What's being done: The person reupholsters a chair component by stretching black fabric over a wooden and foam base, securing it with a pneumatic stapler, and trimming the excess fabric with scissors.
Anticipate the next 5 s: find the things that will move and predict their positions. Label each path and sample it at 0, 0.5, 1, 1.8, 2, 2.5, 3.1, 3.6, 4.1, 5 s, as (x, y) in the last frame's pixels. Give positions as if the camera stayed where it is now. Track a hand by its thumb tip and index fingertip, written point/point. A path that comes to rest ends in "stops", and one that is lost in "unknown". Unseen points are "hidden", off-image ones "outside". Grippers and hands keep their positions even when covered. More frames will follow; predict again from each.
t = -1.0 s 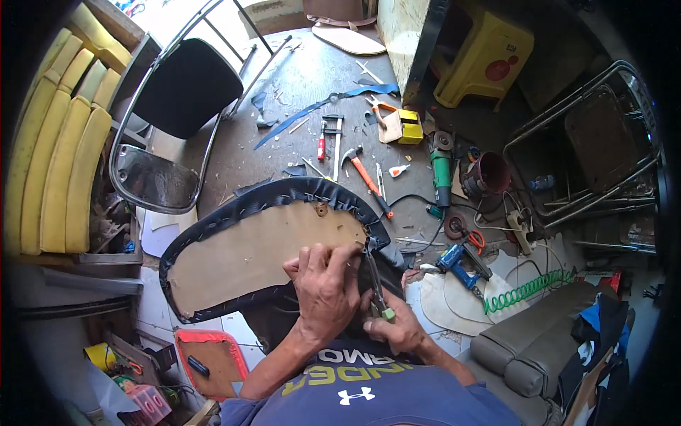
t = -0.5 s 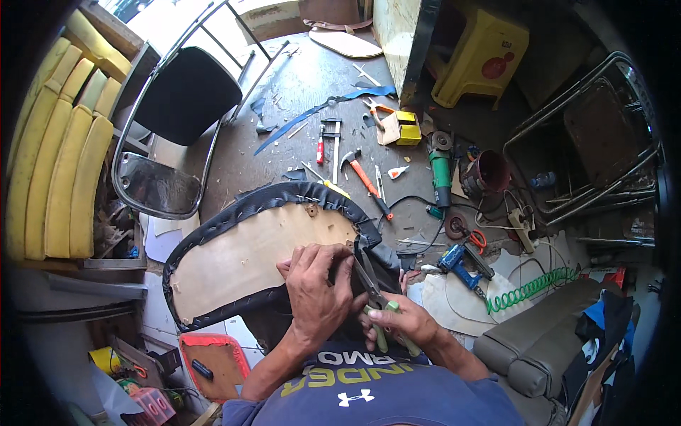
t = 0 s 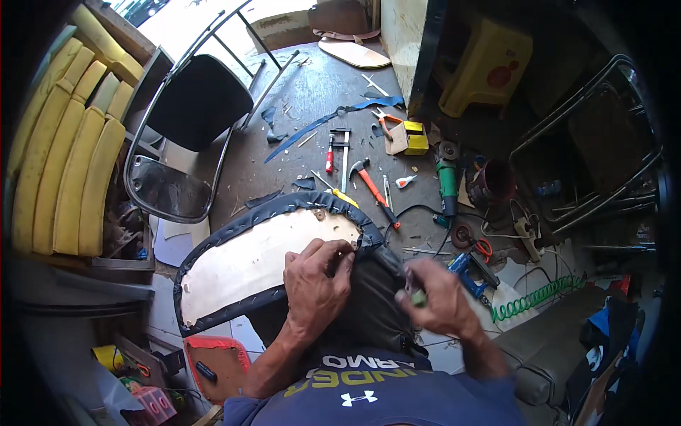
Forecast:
wooden backrest panel with black fabric edging: (271, 257) (260, 258) (261, 260) (275, 259) (271, 254) (429, 154) (435, 209) (417, 188) (452, 198) hidden
green-handled scissors: (412, 288) (389, 245) (381, 254) (457, 250) stops
metal folding chair with black seat: (197, 112) (197, 112) (197, 112) (197, 112) (197, 112) (185, 120) (175, 119) (129, 130) (217, 116) (199, 116)
left hand: (351, 258)/(348, 250) (354, 262)/(354, 252) (357, 265)/(356, 252) (309, 266)/(290, 236) (267, 284)/(245, 252) (192, 213)/(178, 210) (110, 181)/(117, 180) unknown
right hand: (401, 296)/(406, 273) (406, 240)/(396, 230) (399, 245)/(397, 235) (402, 228)/(405, 208) (374, 218)/(374, 195) (508, 185)/(517, 169) (503, 218)/(511, 205) (473, 190)/(477, 179) (513, 204)/(520, 193) unknown

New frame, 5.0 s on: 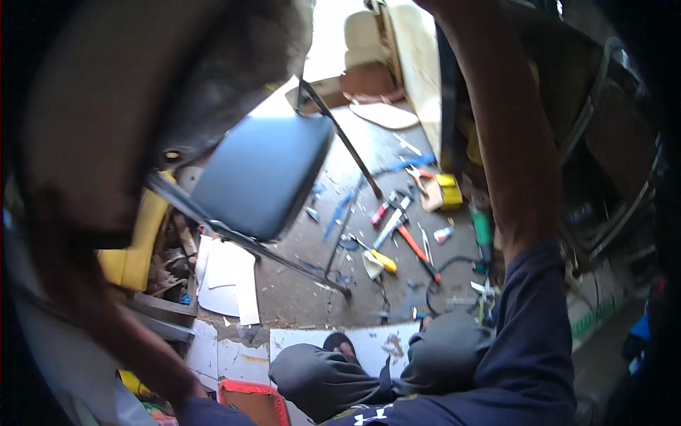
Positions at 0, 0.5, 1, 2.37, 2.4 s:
wooden backrest panel with black fabric edging: (94, 122) (166, 120) (208, 122) (212, 166) (209, 166)
metal folding chair with black seat: (259, 176) (260, 177) (261, 178) (256, 192) (254, 194)
right hand: outside (457, 261)/(457, 259) (467, 275)/(466, 274) (451, 290)/(453, 284) (454, 290)/(457, 283)

